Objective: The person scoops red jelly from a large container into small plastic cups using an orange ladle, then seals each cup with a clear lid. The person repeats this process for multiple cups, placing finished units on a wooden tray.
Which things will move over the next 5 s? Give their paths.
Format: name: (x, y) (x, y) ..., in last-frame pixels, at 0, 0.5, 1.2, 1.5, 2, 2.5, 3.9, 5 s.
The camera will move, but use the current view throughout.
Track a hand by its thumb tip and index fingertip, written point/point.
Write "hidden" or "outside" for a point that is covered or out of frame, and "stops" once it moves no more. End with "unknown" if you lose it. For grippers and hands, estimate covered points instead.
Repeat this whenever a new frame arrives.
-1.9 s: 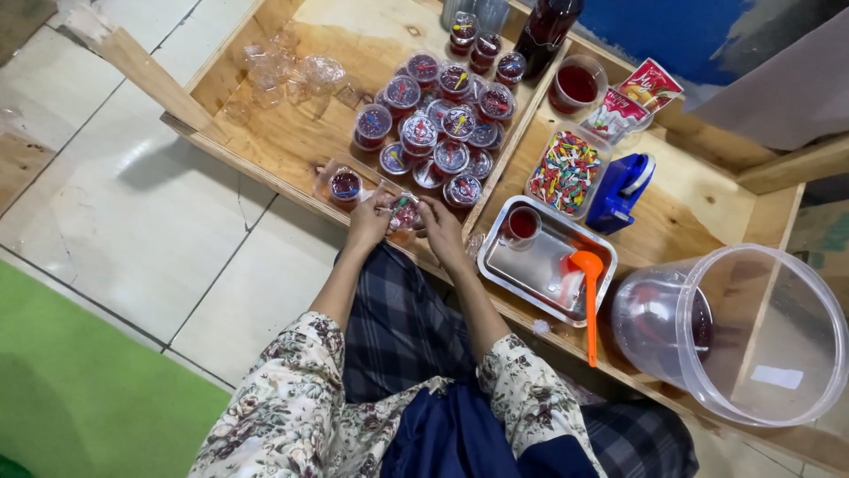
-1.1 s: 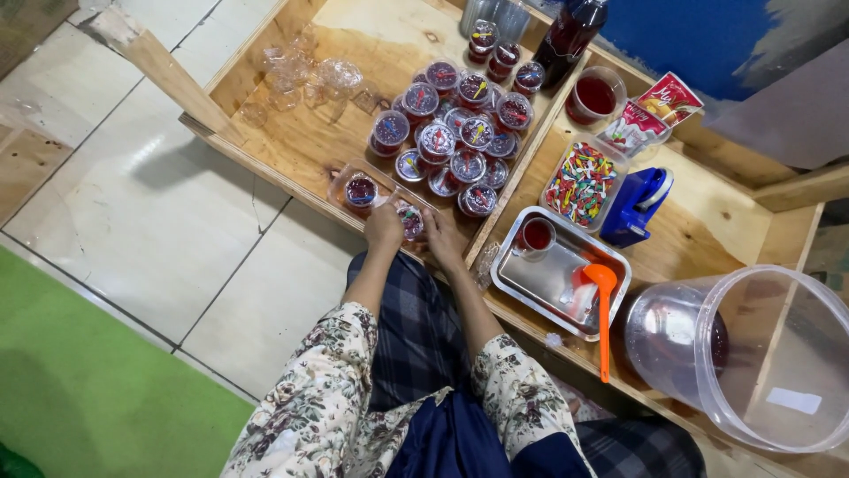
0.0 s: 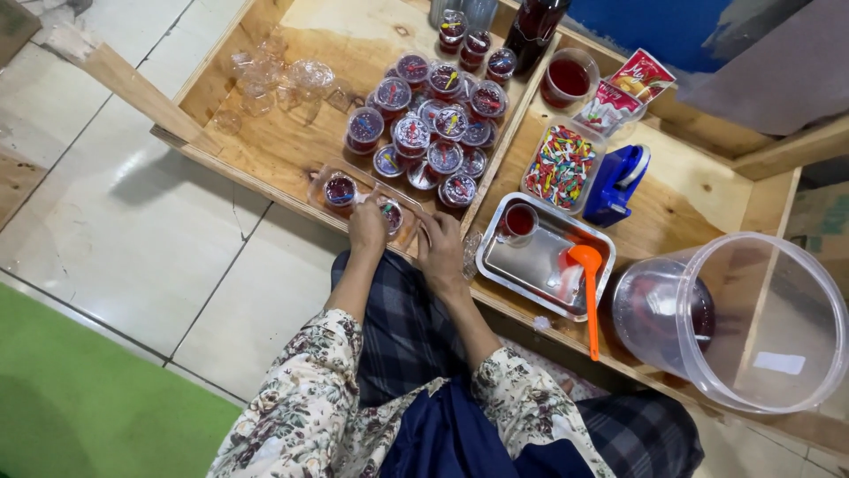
small clear cup with hinged lid: hidden (467, 245) (467, 247) (468, 246) (458, 248) (446, 236) (412, 217) (548, 271)
left hand: (377, 213)/(376, 207) (403, 219)/(409, 211) (454, 268)/(450, 248) (454, 261)/(448, 255) (451, 260)/(443, 256) (454, 250)/(446, 248) (411, 224)/(414, 227) (550, 263)/(555, 252)
right hand: (419, 229)/(417, 212) (461, 248)/(478, 217) (471, 239)/(483, 224) (483, 250)/(485, 237) (462, 271)/(466, 254) (466, 271)/(469, 262) (482, 251)/(485, 240) (573, 280)/(563, 273)

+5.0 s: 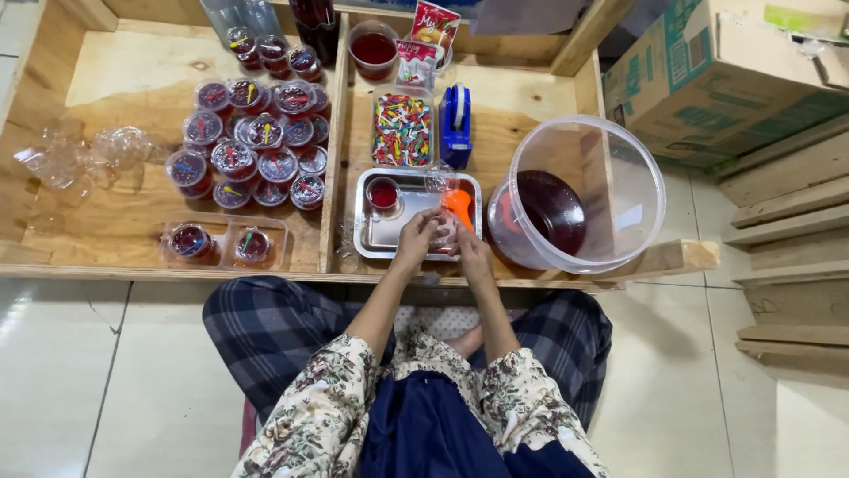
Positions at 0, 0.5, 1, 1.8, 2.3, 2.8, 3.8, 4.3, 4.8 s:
small clear cup with hinged lid: (439, 228) (428, 219) (421, 220) (418, 221) (415, 225) (416, 225) (421, 222) (422, 221) (427, 226)
orange ladle: (460, 210) (472, 211) (581, 176) (546, 182) (516, 194) (515, 192) (540, 192) (540, 202) (541, 212)
left hand: (438, 220)/(439, 209) (432, 222)/(424, 198) (417, 204)/(422, 194) (407, 207)/(415, 197) (406, 208)/(414, 199) (405, 209)/(413, 200) (410, 206)/(417, 196) (411, 206)/(418, 197) (417, 210)/(425, 201)
right hand: (460, 226)/(453, 224) (487, 254)/(491, 240) (601, 227)/(604, 217) (561, 192)/(557, 196) (528, 204)/(528, 202) (510, 185)/(512, 188) (541, 180)/(542, 191) (561, 177)/(566, 183) (542, 190)/(542, 208)

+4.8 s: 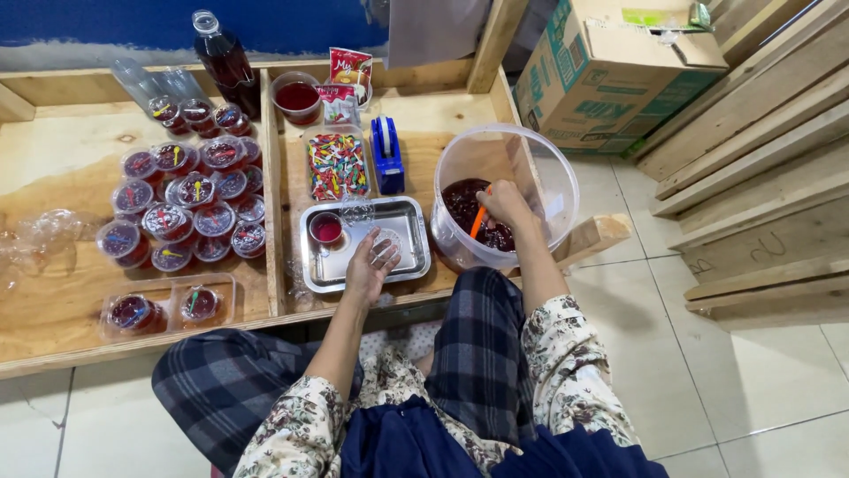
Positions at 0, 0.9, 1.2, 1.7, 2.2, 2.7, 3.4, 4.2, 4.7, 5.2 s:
orange ladle: (480, 216) (496, 230) (479, 198) (470, 213) (477, 218) (484, 223) (474, 217) (478, 209) (482, 205) (466, 204)
right hand: (480, 198)/(483, 214) (503, 187)/(505, 200) (481, 192)/(491, 198) (473, 201)/(473, 203) (480, 194)/(488, 198) (478, 202)/(489, 214) (471, 203)/(475, 210) (478, 199)/(477, 202) (477, 195)/(483, 197) (470, 198)/(468, 198)

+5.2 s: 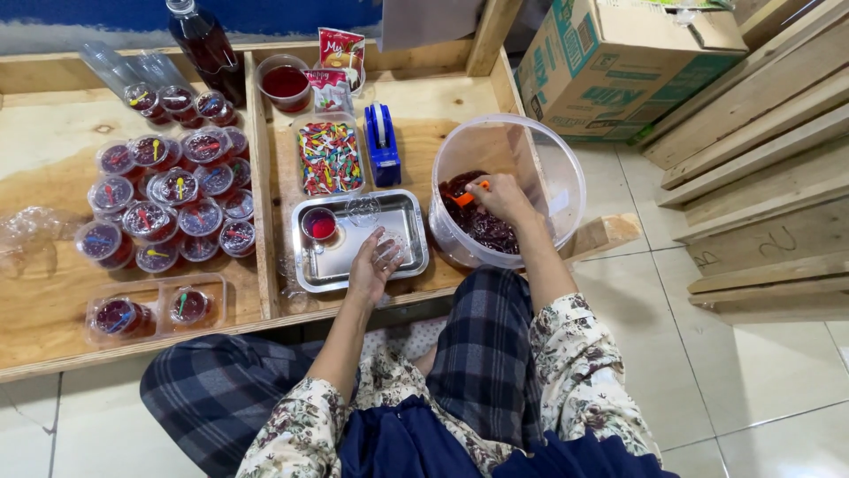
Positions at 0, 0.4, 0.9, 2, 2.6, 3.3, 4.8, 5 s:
small clear cup with hinged lid: (386, 251) (385, 252) (384, 251) (383, 252) (386, 256) (401, 247) (410, 229) (409, 227)
orange ladle: (467, 197) (469, 205) (486, 181) (489, 179) (468, 200) (506, 199) (442, 227) (482, 207)
left hand: (374, 237)/(380, 229) (372, 237)/(379, 229) (371, 238)/(377, 229) (371, 238)/(377, 229) (373, 240)/(380, 230) (387, 233)/(397, 222) (392, 214)/(402, 209) (390, 214)/(401, 209)
right hand: (471, 190)/(468, 190) (470, 194)/(470, 195) (482, 183)/(486, 182) (476, 185)/(488, 190) (467, 184)/(469, 194) (578, 166)/(555, 181) (482, 250)/(473, 244) (551, 212)/(528, 211)

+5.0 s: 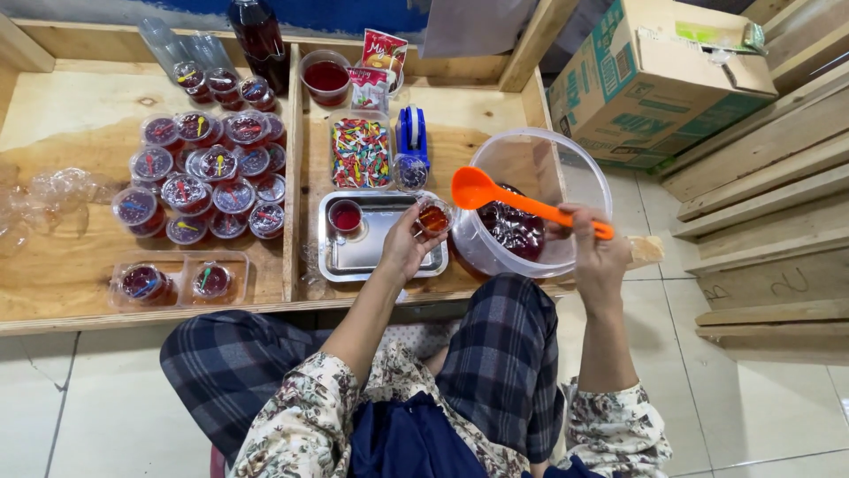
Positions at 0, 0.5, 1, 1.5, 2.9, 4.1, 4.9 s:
small clear cup with hinged lid: (430, 220) (430, 223) (431, 226) (446, 226) (438, 224) (398, 228) (384, 234)
orange ladle: (512, 200) (507, 217) (527, 213) (555, 199) (485, 205) (442, 204) (393, 181)
left hand: (414, 205)/(423, 203) (414, 209)/(421, 207) (414, 212)/(423, 208) (432, 210)/(440, 206) (422, 208)/(432, 204) (381, 217)/(388, 216) (367, 219)/(375, 217)
right hand: (578, 211)/(555, 209) (513, 208)/(510, 208) (577, 198)/(557, 203) (644, 189)/(613, 190) (549, 215)/(529, 214) (471, 240)/(468, 230) (420, 283)/(431, 259)

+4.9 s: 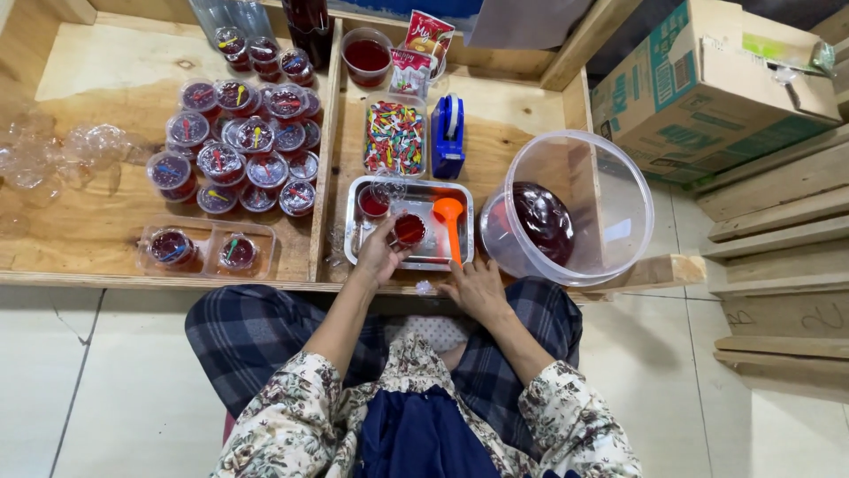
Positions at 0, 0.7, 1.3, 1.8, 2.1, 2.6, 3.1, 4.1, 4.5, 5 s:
small clear cup with hinged lid: (407, 231) (424, 243) (414, 235) (411, 235) (410, 231) (408, 234) (404, 243) stops
left hand: (392, 215)/(400, 212) (414, 225)/(424, 219) (393, 207)/(413, 216) (406, 223)/(408, 214) (404, 219)/(406, 207) (401, 222)/(400, 210) (398, 238)/(392, 226) (393, 246)/(388, 235) stops
right hand: (439, 285)/(452, 261) (432, 199)/(427, 190) (429, 221)/(421, 212) (429, 231)/(416, 220) (424, 226)/(416, 216) (417, 229)/(411, 218) (415, 236)/(408, 227) (410, 251)/(405, 236) (404, 253)/(403, 231) (396, 260)/(406, 231)

